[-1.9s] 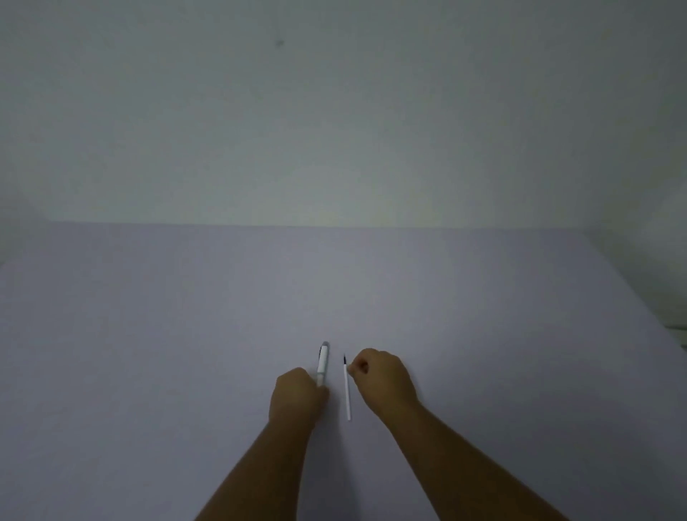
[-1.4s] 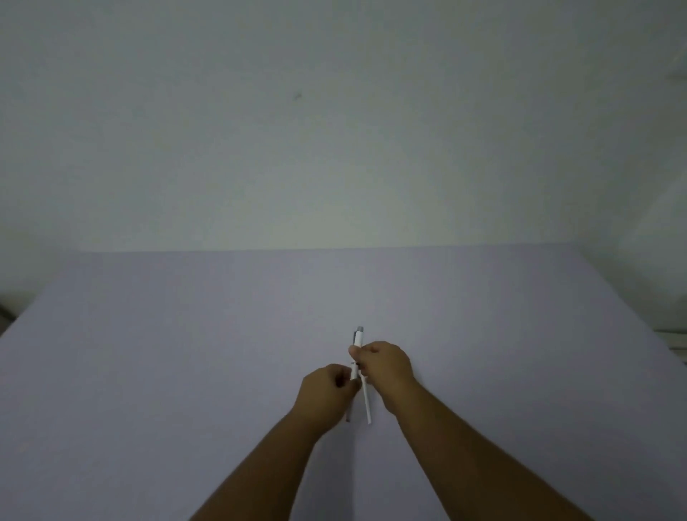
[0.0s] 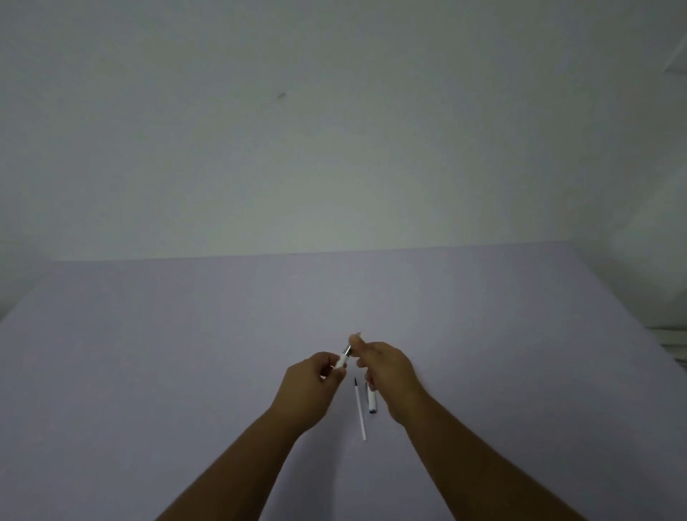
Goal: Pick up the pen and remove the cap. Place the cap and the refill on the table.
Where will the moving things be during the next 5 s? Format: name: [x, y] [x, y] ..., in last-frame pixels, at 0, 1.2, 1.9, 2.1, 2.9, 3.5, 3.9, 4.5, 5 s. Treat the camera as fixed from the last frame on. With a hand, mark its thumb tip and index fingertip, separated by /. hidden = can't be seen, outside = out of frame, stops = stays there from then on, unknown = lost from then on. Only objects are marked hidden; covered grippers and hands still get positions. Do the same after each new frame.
white pen barrel: [336, 368] [350, 356] [352, 350] [352, 351] [352, 353] [347, 350] [338, 358] [346, 367] [349, 371]
silver pen tip section: [350, 348] [376, 352] [376, 344] [377, 346] [386, 342] [389, 317] [416, 291] [385, 392] [386, 396]
clear refill with dark ink: hidden hidden hidden hidden hidden [375, 349] [360, 339] [362, 339] [366, 347]
left hand: [341, 361]/[343, 361] [351, 346]/[357, 356] [353, 340]/[360, 348] [354, 341]/[361, 350] [353, 342]/[361, 356] [353, 342]/[366, 334] [343, 351]/[361, 340] [347, 362]/[360, 352] [349, 368]/[362, 358]
right hand: [353, 335]/[350, 354] [365, 340]/[371, 350] [370, 340]/[372, 341] [369, 331]/[370, 340] [369, 347]/[371, 333] [378, 319]/[374, 313] [406, 288]/[404, 287] [385, 392]/[389, 393] [388, 372]/[390, 374]

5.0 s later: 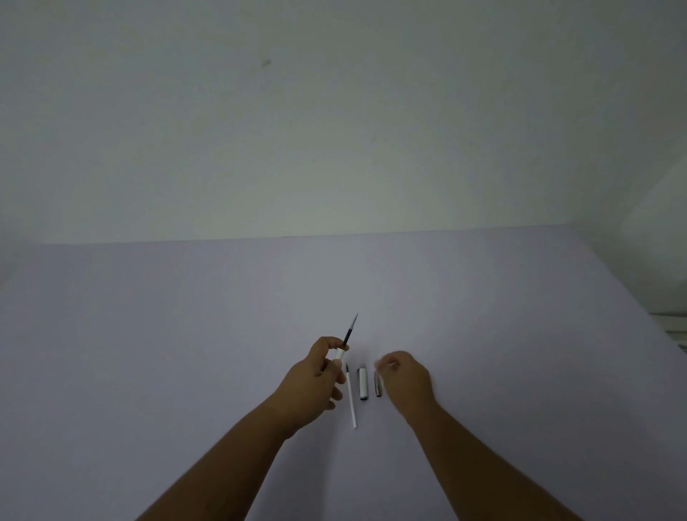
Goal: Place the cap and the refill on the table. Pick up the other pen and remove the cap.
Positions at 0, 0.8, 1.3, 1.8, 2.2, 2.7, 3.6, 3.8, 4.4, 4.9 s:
white pen barrel: [336, 359] [339, 360] [333, 368] [321, 365] [311, 372] [317, 373] [328, 355] [322, 357] [317, 360] [326, 354]
silver pen tip section: [378, 385] [378, 385] [378, 385] [378, 385] [378, 385] [378, 385] [378, 385] [377, 389] [372, 329] [374, 318]
white pen refill: [351, 396] [351, 396] [351, 396] [350, 395] [345, 398] [353, 336] [344, 338] [337, 342] [333, 347] [342, 340]
clear refill with dark ink: [348, 335] [397, 368] [394, 386] stops
left hand: [337, 355]/[350, 345] [338, 356]/[348, 340] [334, 364]/[344, 359] [324, 361]/[334, 354] [313, 369]/[323, 361] [322, 367]/[332, 365] [339, 341]/[349, 340] [334, 346]/[344, 348] [328, 349]/[338, 354] [335, 343]/[345, 346]
right hand: [380, 359]/[383, 361] [389, 347]/[392, 356] [389, 364]/[395, 371] [346, 390]/[351, 394] [352, 402]/[348, 393] [345, 336]/[342, 340] [366, 315]/[360, 324] [379, 369]/[380, 374] [370, 324]/[363, 330] [370, 319]/[366, 315]

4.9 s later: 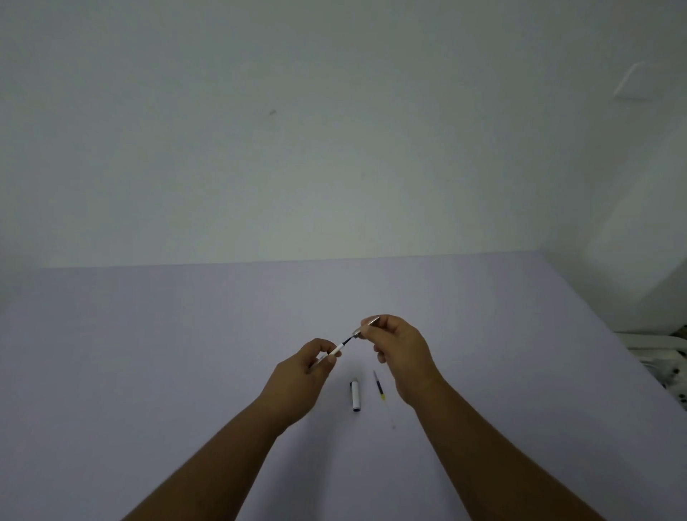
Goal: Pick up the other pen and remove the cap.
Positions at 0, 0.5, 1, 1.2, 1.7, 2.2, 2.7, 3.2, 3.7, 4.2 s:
white pen barrel: [324, 360] [328, 352] [328, 345] [327, 341] [328, 342] [329, 343] [332, 340] [333, 340] [331, 339] [340, 347]
silver pen tip section: [366, 327] [366, 325] [352, 338] [360, 330] [351, 336] [357, 336] [351, 337] [357, 335] [361, 331] [366, 346]
left hand: [332, 350]/[341, 353] [337, 342]/[345, 345] [343, 335]/[344, 333] [342, 330]/[342, 328] [342, 332]/[343, 333] [344, 332]/[344, 331] [343, 332]/[344, 328] [344, 331]/[346, 328] [342, 330]/[341, 327] [351, 339]/[353, 332]
right hand: [362, 328]/[359, 325] [364, 324]/[360, 322] [349, 324]/[354, 339] [348, 325]/[348, 324] [349, 317]/[349, 338] [346, 327]/[346, 334] [347, 319]/[349, 333] [351, 313]/[352, 337] [348, 327]/[347, 332] [354, 331]/[358, 352]

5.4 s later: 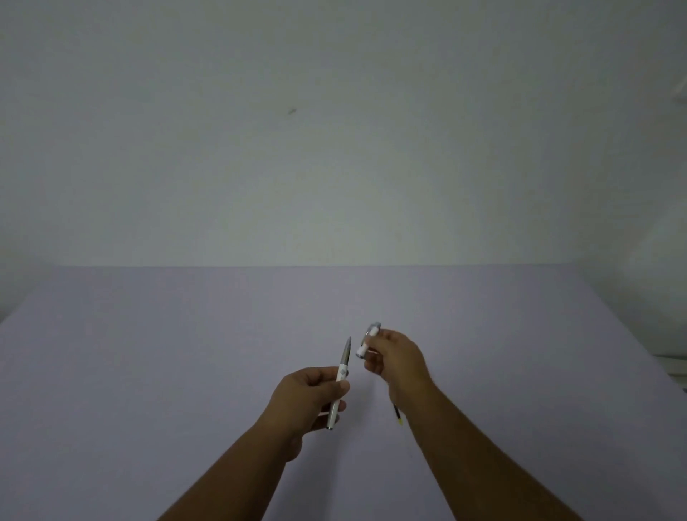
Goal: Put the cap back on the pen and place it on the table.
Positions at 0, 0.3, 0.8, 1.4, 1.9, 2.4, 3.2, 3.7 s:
white pen barrel: [337, 397] [348, 401] [355, 408] [362, 406] [360, 414] [356, 437] stops
white pen cap with clip: [368, 341] [372, 326] [369, 346] [373, 348] [363, 361] [353, 394] stops
silver pen tip section: [346, 352] [360, 356] hidden hidden hidden hidden hidden hidden
clear refill with dark ink: [399, 419] [399, 419] [399, 419] [399, 419] [399, 419] [396, 417] [380, 420] [379, 420]
left hand: [347, 383]/[348, 377] [360, 385]/[362, 378] [367, 389]/[367, 383] [372, 391]/[373, 387] [368, 402]/[369, 397] [361, 423]/[355, 417] [365, 423]/[353, 419] [359, 425]/[348, 418]
right hand: [365, 338]/[361, 344] [367, 325]/[366, 325] [359, 347]/[361, 349] [366, 347]/[364, 349] [390, 358]/[385, 363] [408, 421]/[402, 418] [386, 422]/[382, 417] [383, 422]/[382, 420]

